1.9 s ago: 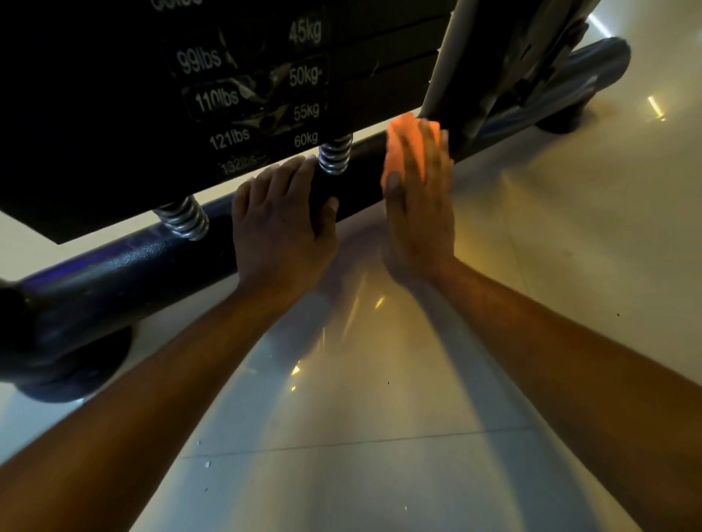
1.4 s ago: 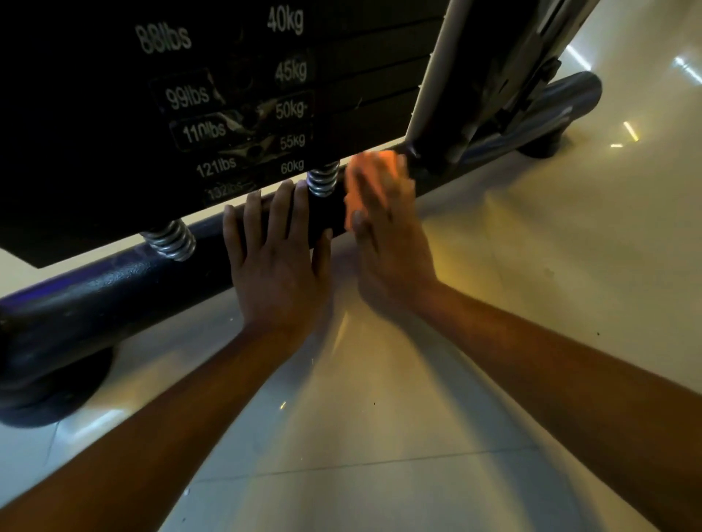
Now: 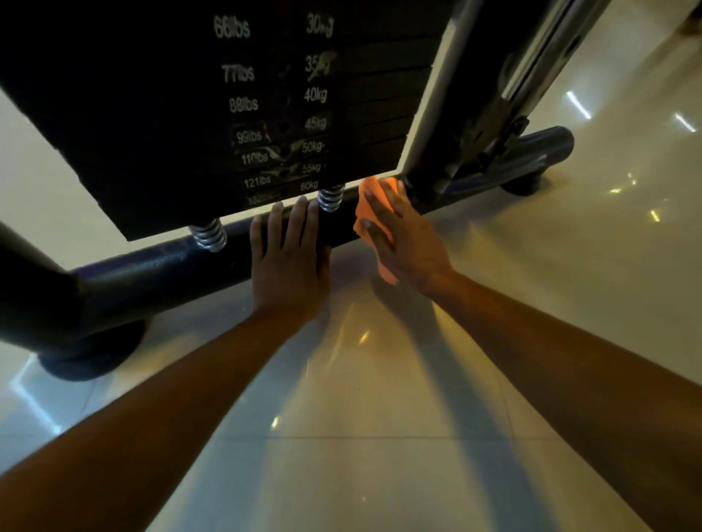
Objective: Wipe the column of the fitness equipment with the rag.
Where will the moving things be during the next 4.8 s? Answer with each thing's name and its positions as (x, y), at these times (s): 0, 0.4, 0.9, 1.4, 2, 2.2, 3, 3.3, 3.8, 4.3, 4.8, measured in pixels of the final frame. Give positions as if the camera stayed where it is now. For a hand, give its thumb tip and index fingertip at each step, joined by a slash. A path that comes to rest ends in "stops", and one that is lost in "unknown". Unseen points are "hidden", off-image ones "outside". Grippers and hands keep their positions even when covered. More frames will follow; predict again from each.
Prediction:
orange rag: (378, 217) (468, 250) (501, 235) (459, 191) (460, 181) (461, 194) (462, 194) (529, 198) (522, 155) (506, 166) (507, 162)
left hand: (323, 248)/(308, 204) (402, 263)/(390, 219) (445, 223)/(425, 185) (425, 197)/(392, 175) (423, 196)/(390, 171) (421, 198)/(390, 171) (416, 208)/(385, 180) (478, 213)/(447, 194) (503, 172)/(478, 151) (488, 157)/(478, 148) (487, 160)/(476, 151)
right hand: (367, 221)/(369, 185) (462, 235)/(451, 209) (497, 221)/(496, 193) (451, 194)/(466, 164) (443, 199)/(462, 163) (459, 204)/(464, 167) (460, 195)/(452, 161) (531, 188)/(513, 167) (523, 170)/(517, 146) (493, 183)/(506, 153) (488, 176)/(503, 150)

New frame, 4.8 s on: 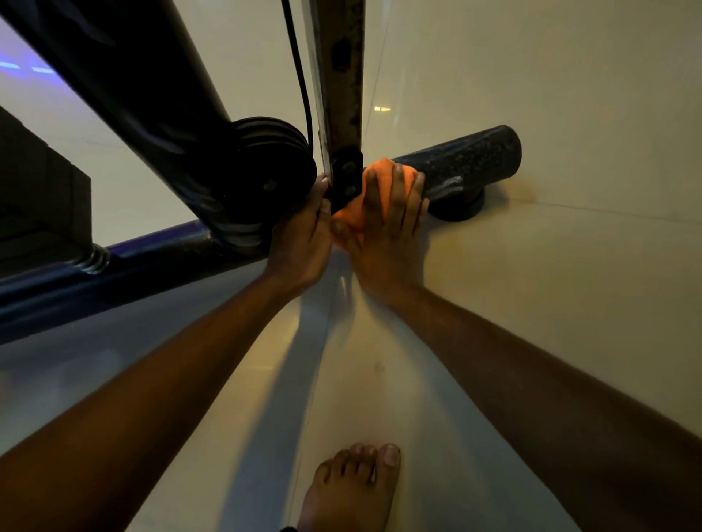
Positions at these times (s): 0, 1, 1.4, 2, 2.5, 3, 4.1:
orange rag: (378, 195) (430, 174) (377, 200) (378, 195) (378, 192) (430, 174) (473, 156)
left hand: (327, 199)/(334, 179) (352, 206)/(317, 177) (325, 220)/(325, 182) (317, 230)/(327, 187) (318, 230)/(324, 187) (341, 223)/(323, 184) (421, 177)/(412, 152)
right hand: (340, 216)/(379, 175) (413, 195)/(419, 154) (351, 218)/(371, 174) (348, 214)/(382, 173) (356, 213)/(374, 167) (414, 189)/(423, 151) (467, 152)/(463, 131)

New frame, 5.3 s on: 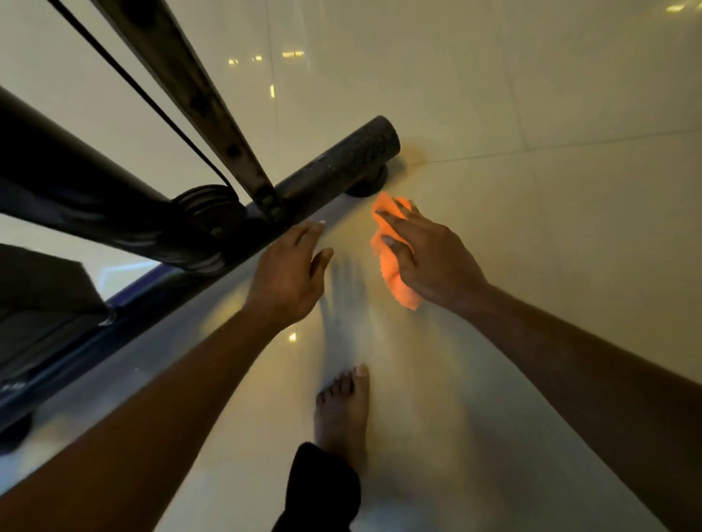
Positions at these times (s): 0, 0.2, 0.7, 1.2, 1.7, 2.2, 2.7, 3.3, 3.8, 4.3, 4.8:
orange rag: (393, 246) (428, 295) hidden hidden hidden hidden hidden hidden hidden hidden hidden
left hand: (331, 249)/(321, 220) (306, 304)/(291, 233) unknown
right hand: (389, 240)/(379, 210) (420, 279)/(396, 214) unknown

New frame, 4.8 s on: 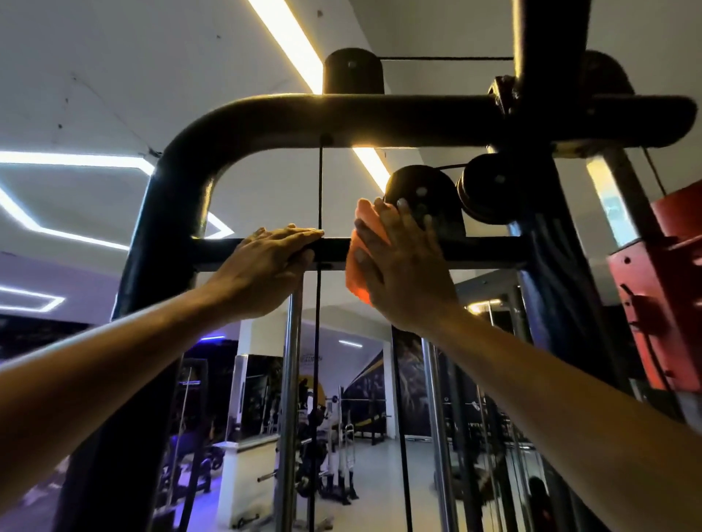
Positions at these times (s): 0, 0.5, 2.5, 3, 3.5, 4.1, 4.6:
orange rag: (366, 250) (360, 242) (412, 186) (400, 206) (411, 228) (480, 234) (476, 254)
right hand: (358, 250)/(360, 217) (349, 243)/(357, 205) (407, 187)/(415, 154) (387, 204)/(399, 172) (396, 244)/(398, 197) (471, 245)/(475, 202) (456, 251)/(472, 211)

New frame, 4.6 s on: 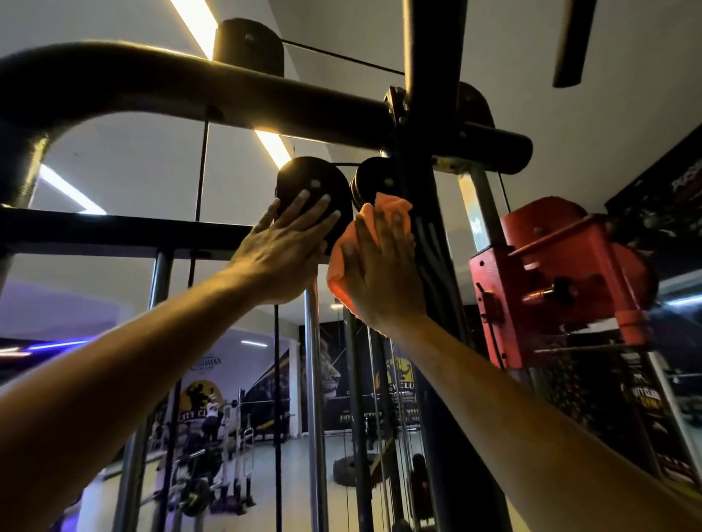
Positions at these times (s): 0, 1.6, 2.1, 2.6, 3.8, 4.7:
orange rag: (362, 250) hidden (431, 205) (429, 220) (425, 258) (432, 283)

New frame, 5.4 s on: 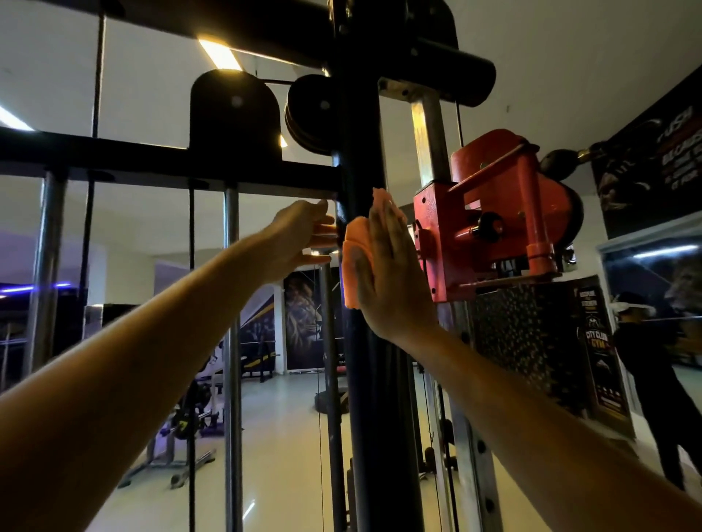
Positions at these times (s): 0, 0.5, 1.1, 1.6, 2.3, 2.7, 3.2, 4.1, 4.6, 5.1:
orange rag: (363, 255) (368, 304) (368, 336) (370, 361) (371, 326) (388, 436) (394, 491) (389, 496) (386, 496) (389, 526)
left hand: (323, 206)/(337, 223) (330, 222)/(348, 234) (334, 244)/(351, 257) (346, 265)/(358, 273) (353, 300)/(361, 300) (354, 304)/(370, 307) (360, 376)/(364, 359) (360, 418)/(361, 395) (365, 444)/(367, 418) (361, 468)/(364, 446)
right hand: (354, 244)/(377, 200) (362, 296)/(390, 250) (365, 322)/(395, 276) (365, 353)/(394, 307) (366, 313)/(400, 274) (378, 427)/(409, 373) (379, 487)/(413, 425) (383, 495)/(415, 439) (379, 492)/(416, 439) (383, 521)/(418, 467)

